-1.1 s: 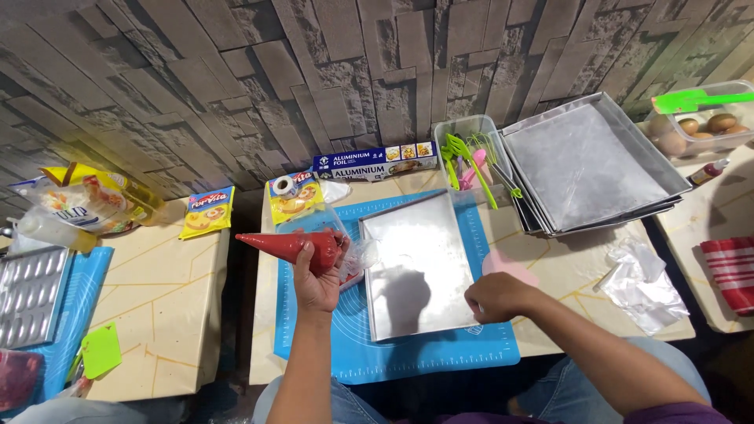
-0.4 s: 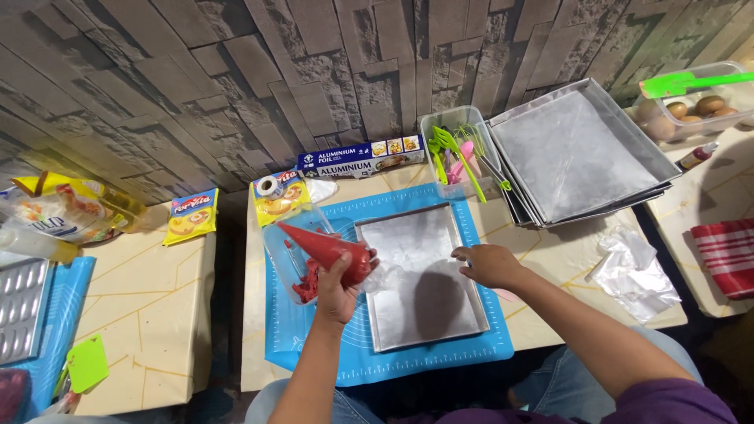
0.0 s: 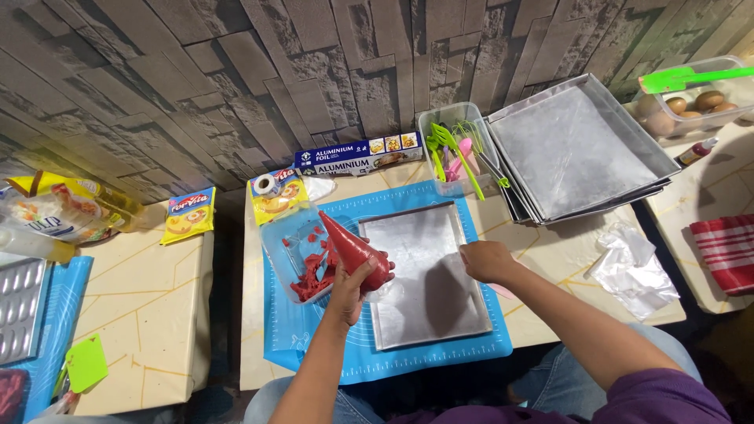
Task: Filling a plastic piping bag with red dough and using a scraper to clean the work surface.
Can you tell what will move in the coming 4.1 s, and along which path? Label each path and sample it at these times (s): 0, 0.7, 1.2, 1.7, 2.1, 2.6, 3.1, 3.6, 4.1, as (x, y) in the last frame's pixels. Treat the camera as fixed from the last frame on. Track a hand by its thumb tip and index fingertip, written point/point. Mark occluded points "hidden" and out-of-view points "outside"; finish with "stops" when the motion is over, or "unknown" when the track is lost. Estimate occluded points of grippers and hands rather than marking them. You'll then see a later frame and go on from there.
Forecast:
piping bag of red dough: (358, 256) (358, 255) (366, 257) (366, 256) (368, 256) (367, 254) (366, 257) (369, 255) (421, 275)
small metal baking tray: (423, 276) (444, 290) stops
pink plastic scraper: (502, 290) (502, 290) (502, 290) (502, 290) (509, 275) (509, 270) (483, 199) (469, 145) (473, 144)
left hand: (374, 262)/(363, 242) (377, 258)/(357, 244) (383, 259)/(367, 246) (383, 258)/(365, 246) (386, 259)/(368, 248) (383, 258)/(366, 246) (383, 258)/(364, 246) (387, 259)/(367, 246) (448, 314)/(413, 267)
right hand: (469, 265)/(471, 265) (523, 252)/(513, 249) (510, 256)/(503, 249) (499, 258)/(485, 237) (499, 283)/(495, 233) (511, 256)/(495, 221) (492, 179)/(486, 163) (478, 167)/(470, 155) (430, 278)/(425, 256)

